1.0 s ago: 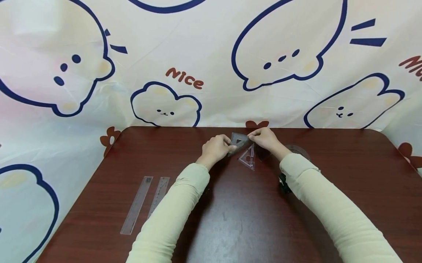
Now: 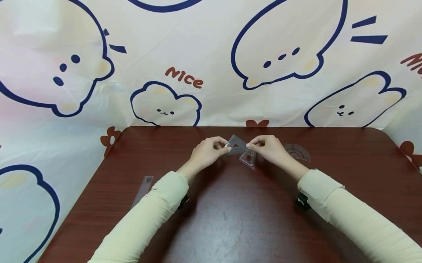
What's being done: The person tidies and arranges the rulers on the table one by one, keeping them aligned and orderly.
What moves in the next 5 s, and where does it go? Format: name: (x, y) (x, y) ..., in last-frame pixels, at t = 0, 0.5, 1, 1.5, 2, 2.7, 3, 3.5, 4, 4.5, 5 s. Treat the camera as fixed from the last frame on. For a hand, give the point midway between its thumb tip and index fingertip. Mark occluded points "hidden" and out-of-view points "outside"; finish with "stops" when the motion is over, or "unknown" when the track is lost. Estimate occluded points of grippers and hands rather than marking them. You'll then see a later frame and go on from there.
gray-blue set square: (235, 147) (235, 158) (232, 171) (217, 182) (201, 204) (188, 220) (185, 221) (186, 224) (188, 225) (189, 225) (192, 230)
left hand: (226, 147) (225, 158) (219, 170) (204, 182) (189, 205) (176, 221) (173, 223) (173, 227) (173, 229) (174, 225) (187, 206)
right hand: (243, 146) (243, 157) (238, 173) (224, 185) (209, 203) (195, 219) (192, 222) (195, 225) (195, 225) (196, 224) (205, 214)

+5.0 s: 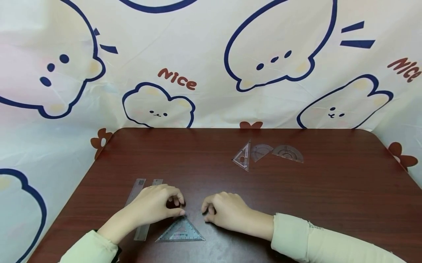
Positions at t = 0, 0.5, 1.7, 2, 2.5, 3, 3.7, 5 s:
left hand: (180, 209) (189, 189) (213, 170) (216, 168) (224, 163) (230, 160) (234, 156) (234, 161)
right hand: (199, 217) (210, 205) (236, 172) (239, 164) (241, 156) (240, 147) (246, 137) (244, 141)

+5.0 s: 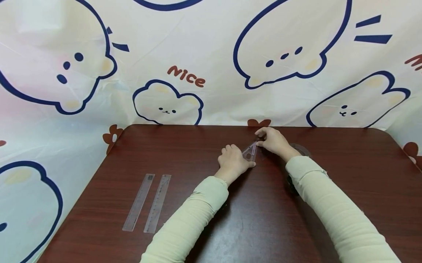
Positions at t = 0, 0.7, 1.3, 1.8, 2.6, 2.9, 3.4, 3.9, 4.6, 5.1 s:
clear purple set square: (251, 153) (251, 152) (253, 152) (251, 150) (251, 145) (250, 149) (250, 157) (246, 170) (248, 193) (243, 206)
left hand: (241, 158) (242, 158) (244, 159) (240, 155) (238, 145) (238, 146) (239, 151) (237, 163) (238, 184) (234, 199)
right hand: (252, 139) (253, 136) (254, 133) (255, 136) (259, 140) (259, 145) (258, 158) (256, 170) (258, 197) (254, 211)

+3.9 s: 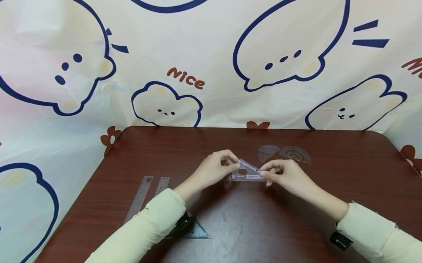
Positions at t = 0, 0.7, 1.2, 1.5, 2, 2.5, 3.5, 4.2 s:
clear purple set square: (246, 172) (246, 196) (242, 210) (241, 217) (241, 221) (239, 226) (238, 230) (239, 230)
left hand: (236, 165) (238, 187) (234, 201) (232, 207) (232, 213) (229, 218) (227, 222) (226, 220)
right hand: (255, 173) (257, 199) (254, 214) (252, 221) (252, 224) (250, 227) stops

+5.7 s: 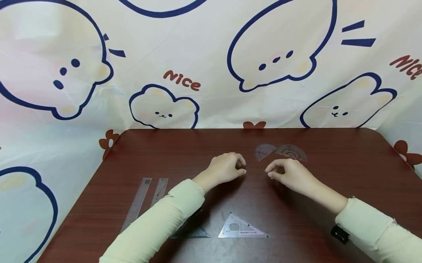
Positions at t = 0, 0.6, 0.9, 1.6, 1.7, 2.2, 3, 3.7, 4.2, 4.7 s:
left hand: (242, 169) (251, 159) (253, 155) (257, 153) stops
right hand: (263, 173) (268, 156) (270, 151) (275, 145) (274, 144) (268, 147) (265, 145) (264, 143) stops

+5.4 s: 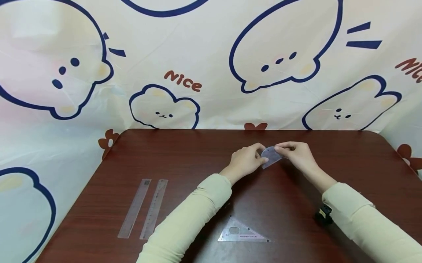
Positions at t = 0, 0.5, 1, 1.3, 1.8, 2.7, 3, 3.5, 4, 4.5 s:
purple tinted protractor: (271, 156) (281, 168) (288, 181) (291, 188) (295, 194) (296, 212) (296, 219) (295, 227) stops
left hand: (263, 155) (274, 165) (279, 179) (282, 185) (288, 189) (287, 207) (286, 215) (285, 221) (284, 222) (286, 227)
right hand: (271, 147) (284, 160) (289, 174) (291, 181) (296, 185) (298, 206) (299, 213) (297, 219) (294, 223) (293, 225)

